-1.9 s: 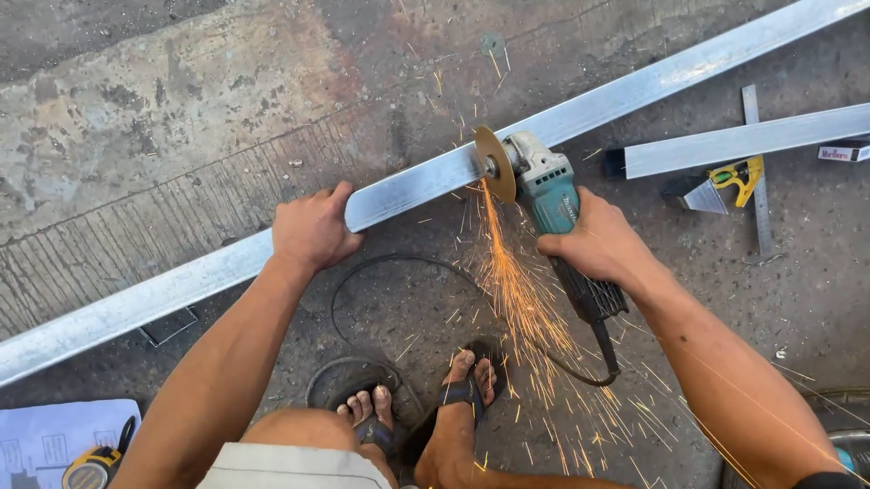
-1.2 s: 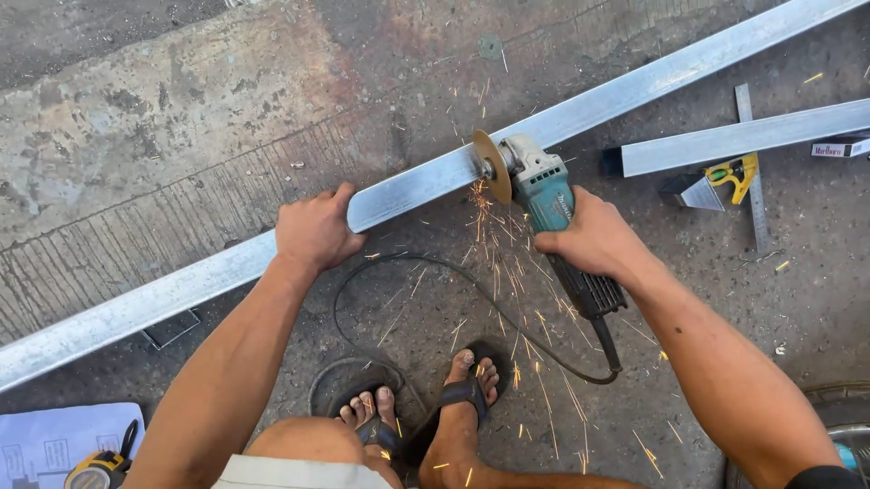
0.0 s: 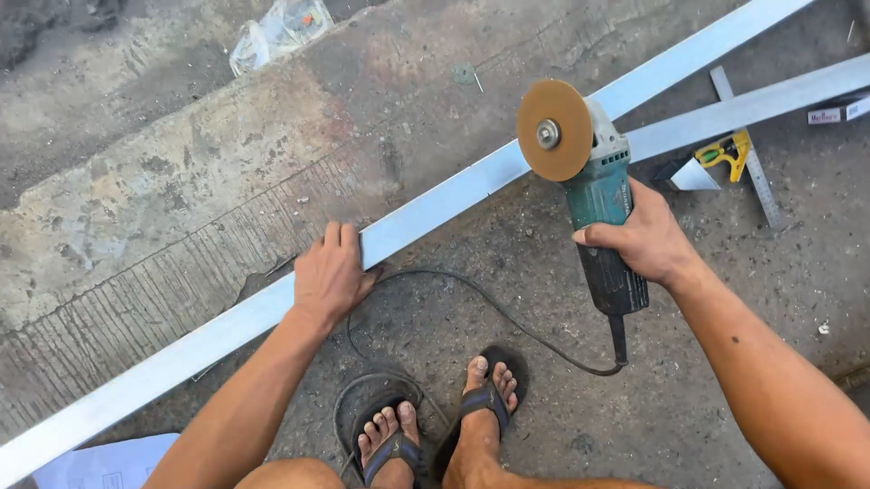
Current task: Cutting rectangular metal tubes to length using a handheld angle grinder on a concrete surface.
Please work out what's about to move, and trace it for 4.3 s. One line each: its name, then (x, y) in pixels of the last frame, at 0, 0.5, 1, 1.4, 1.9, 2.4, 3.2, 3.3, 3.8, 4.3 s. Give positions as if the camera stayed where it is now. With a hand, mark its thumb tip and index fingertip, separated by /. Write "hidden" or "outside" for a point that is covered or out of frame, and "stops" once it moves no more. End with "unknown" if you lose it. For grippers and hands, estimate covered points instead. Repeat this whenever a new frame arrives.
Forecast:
teal angle grinder: (598, 201) (582, 226) (559, 227) (557, 233) (552, 229) (548, 227) (545, 221) stops
long rectangular metal tube: (252, 316) (245, 309) (252, 298) stops
left hand: (384, 277)/(351, 248) (368, 269)/(345, 241) (369, 262)/(347, 237) stops
right hand: (575, 240)/(598, 213) (568, 266)/(587, 235) (550, 266)/(567, 229) (548, 273)/(565, 241) (541, 274)/(561, 242) (534, 274)/(556, 240) (523, 262)/(553, 229) (523, 264)/(552, 231) (519, 262)/(550, 231) (520, 260)/(549, 224)

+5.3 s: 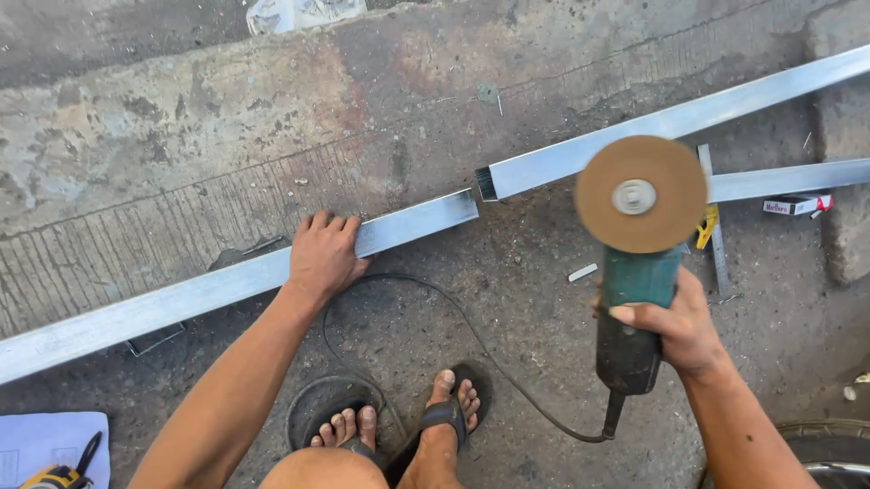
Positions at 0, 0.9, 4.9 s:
teal angle grinder: (636, 272) (618, 324) hidden
long rectangular metal tube: (224, 287) (271, 278) hidden
left hand: (368, 260)/(353, 227) (543, 377)/(537, 383) unknown
right hand: (610, 313)/(611, 276) (600, 330)/(584, 315) unknown

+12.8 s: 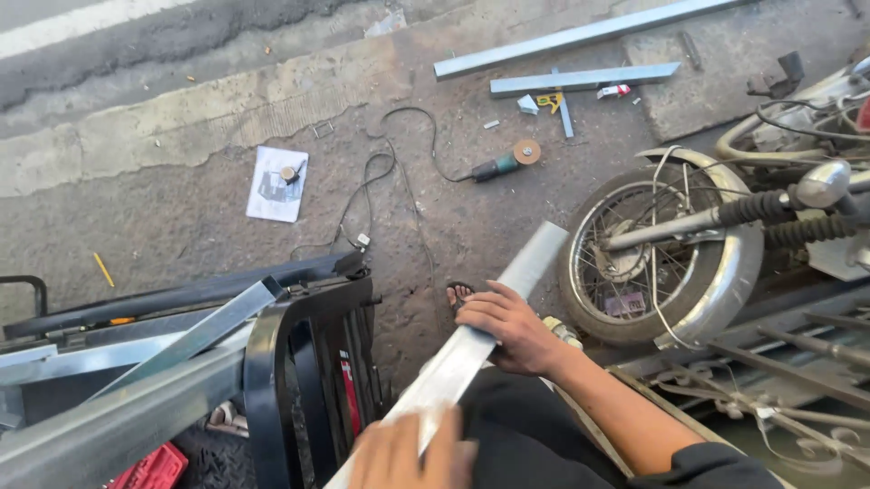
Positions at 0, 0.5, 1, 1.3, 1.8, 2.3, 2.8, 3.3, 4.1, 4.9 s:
teal angle grinder: (506, 163) (506, 163) (506, 163) (506, 163) (506, 163) (501, 160) (480, 68) (478, 104) (480, 129) (479, 130)
long rectangular metal tube: (442, 380) (459, 234) (407, 85) (342, 20) (358, 109) (365, 101) (366, 97) (366, 97) (384, 100) (385, 100)
right hand: (479, 343)/(458, 322) (520, 250)/(513, 213) (470, 130)/(461, 96) (402, 106)/(393, 88) (462, 134)/(479, 145) (482, 150)/(489, 158) (460, 64)/(463, 61) (462, 99)/(463, 101) (468, 129)/(476, 126) (467, 130)/(476, 128)

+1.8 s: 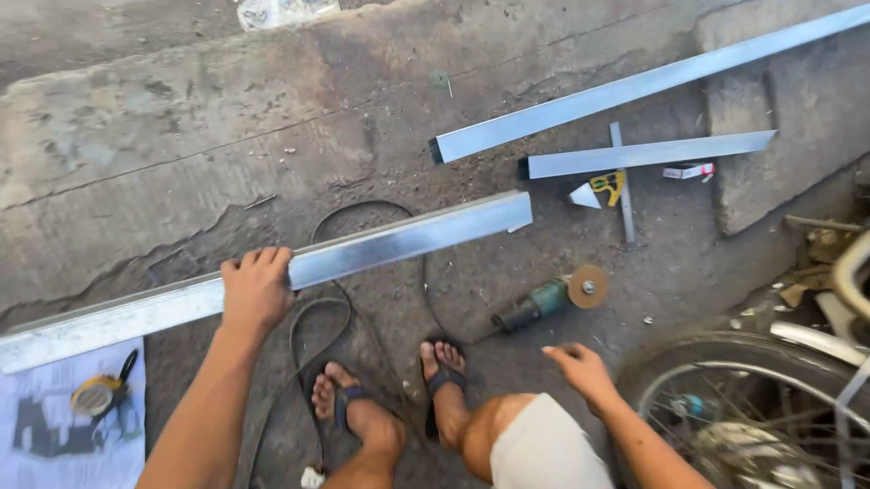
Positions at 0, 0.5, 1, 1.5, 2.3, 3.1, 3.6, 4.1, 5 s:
teal angle grinder: (548, 297) (550, 303) (599, 220) (537, 235) (521, 258) (517, 257) (517, 256) (518, 255) (519, 248)
long rectangular metal tube: (279, 276) (284, 230) (291, 236) (291, 236) (333, 227) stops
left hand: (281, 292)/(287, 265) (314, 255)/(310, 218) (551, 312)/(554, 226) (505, 308)/(502, 260) (403, 229)/(403, 206) (402, 225)/(404, 203) stops
right hand: (544, 344)/(561, 345) (527, 298)/(536, 305) (585, 239)/(570, 209) (521, 242)/(514, 237) (510, 275)/(521, 262) (508, 274)/(519, 262) (508, 273)/(520, 261) (508, 272)/(519, 260) (502, 266)/(516, 253)

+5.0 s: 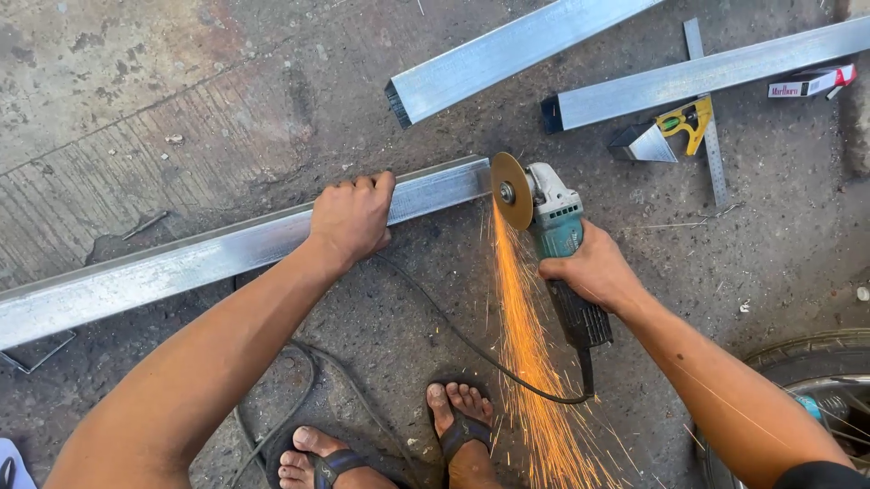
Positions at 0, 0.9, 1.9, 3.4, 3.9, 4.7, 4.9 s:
teal angle grinder: (560, 243) (558, 224) (560, 241) (554, 227) (587, 244) (575, 261) (574, 258)
long rectangular metal tube: (234, 251) (232, 254) (241, 249) (233, 251) (236, 277) (246, 285) (246, 282)
left hand: (379, 227)/(373, 187) (380, 228)/(375, 187) (379, 228)/(373, 190) (378, 228)/(375, 188) (401, 242)/(397, 186) (394, 237)/(396, 193) (394, 238)/(396, 193)
right hand: (535, 280)/(557, 255) (530, 262)/(554, 236) (533, 280)/(556, 250) (531, 261)/(552, 237) (568, 279)/(588, 253) (557, 293)/(577, 266) (557, 291)/(578, 263)

